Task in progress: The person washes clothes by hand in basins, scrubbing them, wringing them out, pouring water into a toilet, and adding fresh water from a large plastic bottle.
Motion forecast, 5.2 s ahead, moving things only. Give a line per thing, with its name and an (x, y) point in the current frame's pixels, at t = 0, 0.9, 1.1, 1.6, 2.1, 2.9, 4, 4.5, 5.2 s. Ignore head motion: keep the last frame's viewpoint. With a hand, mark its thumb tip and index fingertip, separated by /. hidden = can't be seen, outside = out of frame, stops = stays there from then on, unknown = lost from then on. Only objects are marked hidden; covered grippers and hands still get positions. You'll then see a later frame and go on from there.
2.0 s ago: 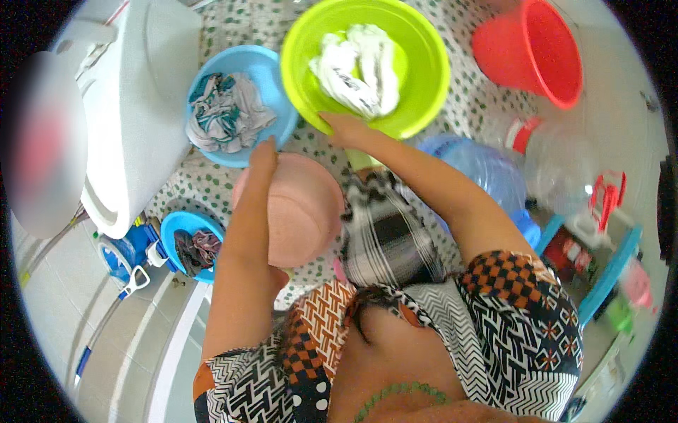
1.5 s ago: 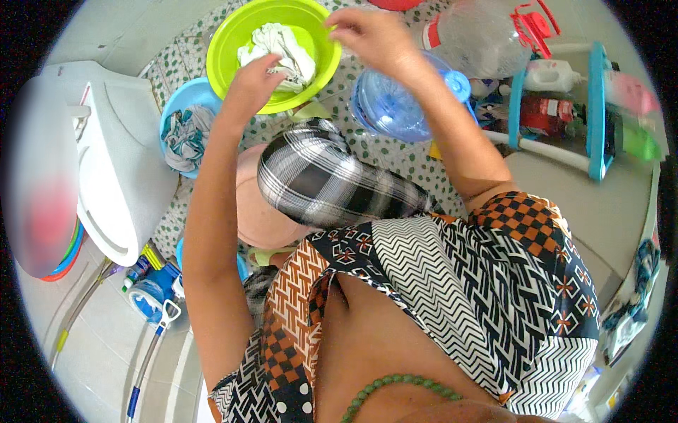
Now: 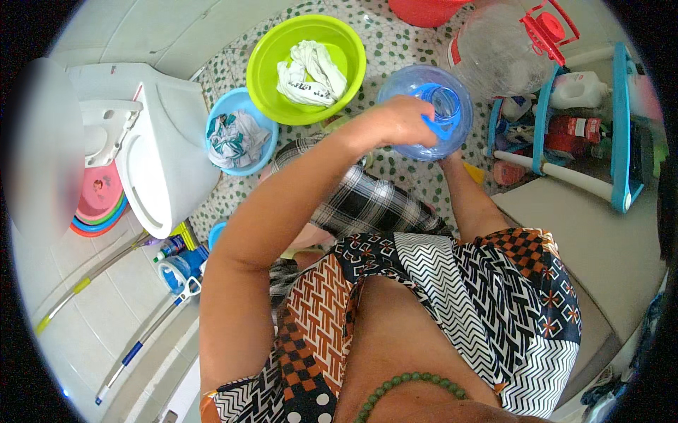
large blue water bottle: (425, 111) (418, 131) (419, 137) (403, 138) (412, 147) (428, 145) (402, 128) (392, 124) (399, 131)
small blue bottle cap: hidden (356, 140) (385, 170) hidden hidden hidden hidden hidden hidden
left hand: (428, 143)/(426, 124) (360, 159)/(373, 133) (393, 190)/(399, 157) (415, 135)/(398, 117) (401, 126)/(390, 111) (377, 125)/(370, 104) (354, 108)/(352, 93) (344, 110)/(339, 96) (357, 116)/(347, 98)
right hand: (451, 126)/(440, 124) (463, 144)/(448, 139) (463, 150)/(447, 145) (469, 155)/(450, 148) (483, 181)/(467, 176) (520, 197)/(499, 202) (496, 173)/(480, 179) (466, 126)/(457, 128) (478, 155)/(470, 159)

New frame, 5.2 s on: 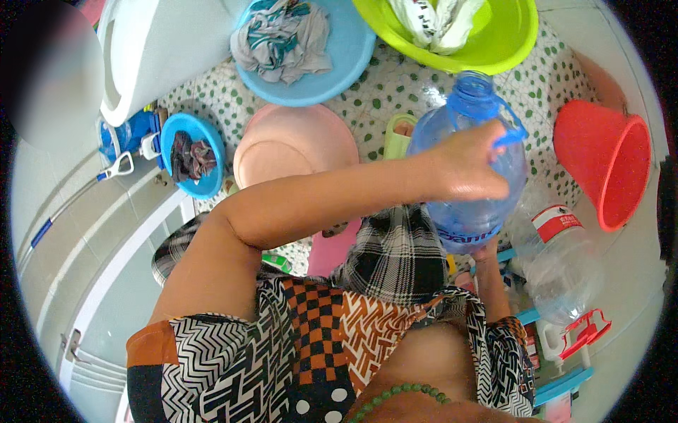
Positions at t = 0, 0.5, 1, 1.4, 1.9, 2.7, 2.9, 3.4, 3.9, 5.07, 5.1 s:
large blue water bottle: (467, 169) (413, 90) (249, 109) (257, 152) (310, 114) (309, 98) (269, 133) (261, 142) (282, 141) (351, 65) (352, 64)
lime green basin: (447, 23) (447, 23) (447, 23) (447, 23) (447, 23) (447, 23) (447, 23) outside (453, 52) (440, 42) (440, 42)
small blue bottle cap: hidden hidden hidden (147, 184) (243, 145) (255, 99) (244, 96) (205, 168) (249, 118) hidden hidden
left hand: (498, 188)/(496, 151) (396, 263)/(409, 186) (43, 211)/(50, 195) (120, 145)/(139, 132) (253, 144)/(239, 107) (276, 92)/(254, 70) (266, 84)/(248, 63) (229, 146)/(210, 131) (276, 106)/(255, 82) (460, 44)/(464, 27) (460, 44)/(464, 27)
right hand: (488, 218)/(478, 212) (517, 151)/(494, 126) (392, 61)/(376, 65) (350, 143)/(339, 148) (349, 158)/(339, 163) (344, 116)/(339, 123) (394, 59)/(398, 61) (450, 38)/(456, 17) (398, 98)/(404, 77) (425, 71)/(395, 56) (424, 71)/(395, 56)

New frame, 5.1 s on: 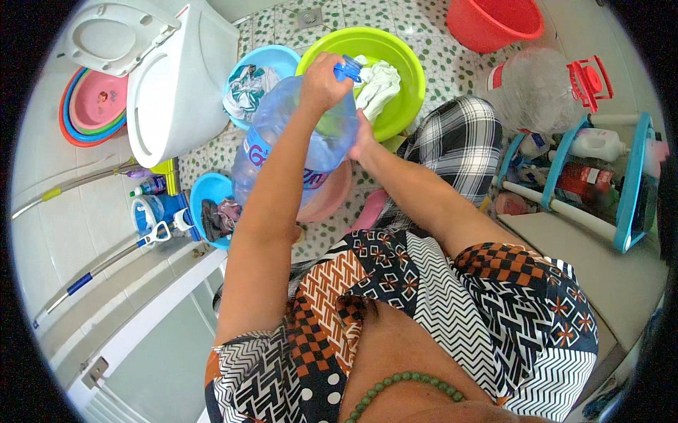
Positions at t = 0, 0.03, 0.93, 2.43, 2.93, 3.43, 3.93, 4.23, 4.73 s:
large blue water bottle: (299, 135) (299, 134) (299, 136) (284, 140) (286, 138) stops
left hand: (348, 77)/(342, 63) (348, 76)/(343, 63) (345, 69)/(340, 59) (241, 186)/(246, 187) stops
right hand: (360, 111)/(335, 113) (360, 111)/(335, 113) (343, 72)/(346, 65) (336, 54)/(344, 60) (338, 51)/(346, 57) (338, 47)/(343, 53) stops

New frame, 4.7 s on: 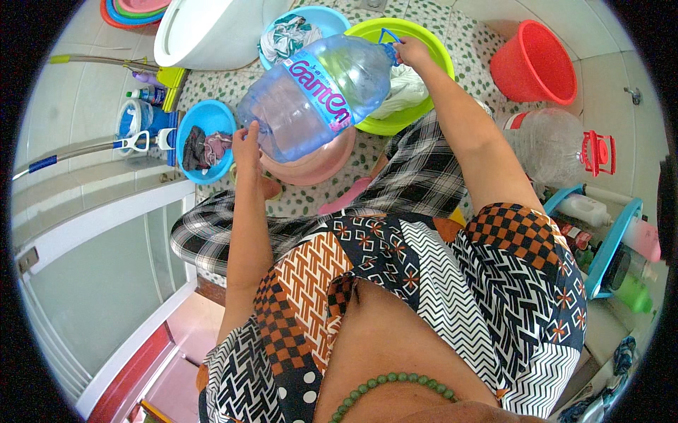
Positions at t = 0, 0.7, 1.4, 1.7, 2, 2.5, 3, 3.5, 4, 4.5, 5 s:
large blue water bottle: (315, 96) (316, 96) (317, 96) (328, 92) (331, 93) (336, 89) (336, 89) (340, 88) (337, 88) (334, 89) (345, 88)
small blue bottle cap: hidden hidden hidden hidden hidden hidden (272, 128) (277, 123) (274, 128) (276, 135) (277, 141)
left hand: (255, 121)/(251, 128) (256, 122)/(252, 129) (259, 123)/(254, 130) (274, 118)/(267, 122) (281, 115)/(275, 119) (282, 113)/(279, 117) (285, 114)/(282, 120) (289, 112)/(285, 117) (285, 116)/(283, 120) (269, 115)/(276, 119) (274, 105)/(265, 105)
right hand: (392, 45)/(395, 50) (392, 45)/(394, 50) (392, 47)/(394, 50) (398, 54)/(400, 56) (403, 62)/(407, 64) (406, 59)/(411, 60) (405, 55)/(409, 56) (412, 59)/(415, 61) (408, 58)/(411, 59) (402, 57)/(407, 58) (417, 60)/(422, 60)

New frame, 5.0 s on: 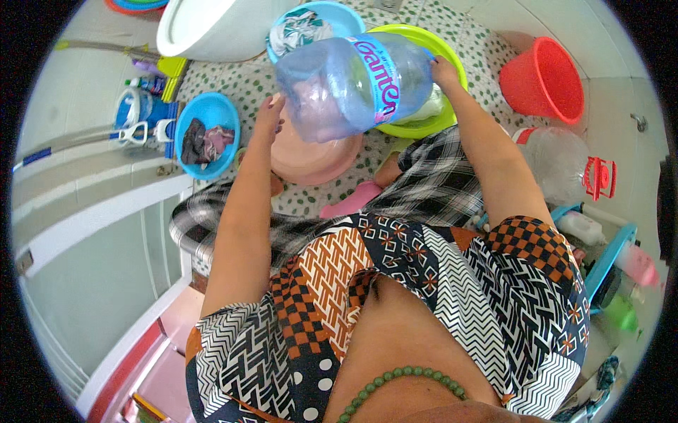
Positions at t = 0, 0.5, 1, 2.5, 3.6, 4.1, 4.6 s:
large blue water bottle: (356, 85) (361, 98) (328, 110) (281, 108) (271, 115) (277, 112) (299, 64)
small blue bottle cap: (286, 135) (286, 140) (255, 164) (234, 191) (227, 196) (240, 200) hidden
left hand: (283, 99)/(273, 98) (295, 114)/(301, 120) (258, 141)/(265, 138) (234, 165)/(243, 166) (220, 172)/(222, 166) (232, 175)/(238, 171) (233, 135)/(245, 128)
right hand: (429, 60)/(433, 61) (439, 75)/(441, 74) (411, 73)/(412, 74) (343, 34)/(347, 33) (334, 33)/(338, 32) (335, 26)/(339, 22) outside

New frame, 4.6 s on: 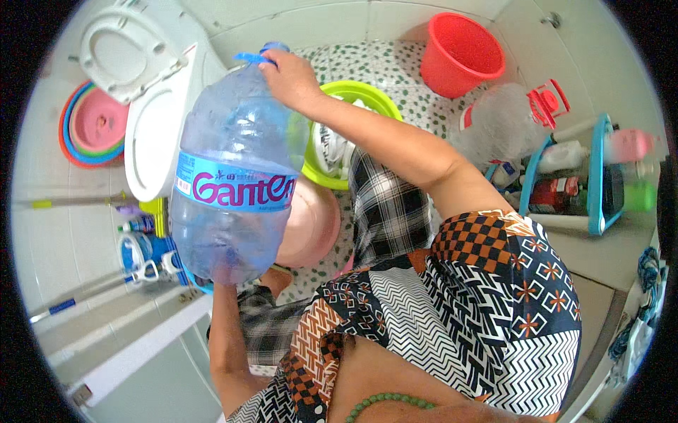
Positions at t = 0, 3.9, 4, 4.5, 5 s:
large blue water bottle: (238, 174) (411, 151) (410, 153) (389, 172) (404, 182)
small blue bottle cap: hidden (323, 164) (324, 161) (368, 190) (369, 189)
left hand: (220, 244)/(227, 236) (329, 173)/(346, 152) (331, 170)/(346, 148) (388, 177)/(381, 166) (380, 165)/(383, 174)
right hand: (262, 67)/(265, 62) (444, 15)/(446, 20) (426, 58)/(426, 56) (397, 159)/(403, 154) (414, 184)/(419, 167)

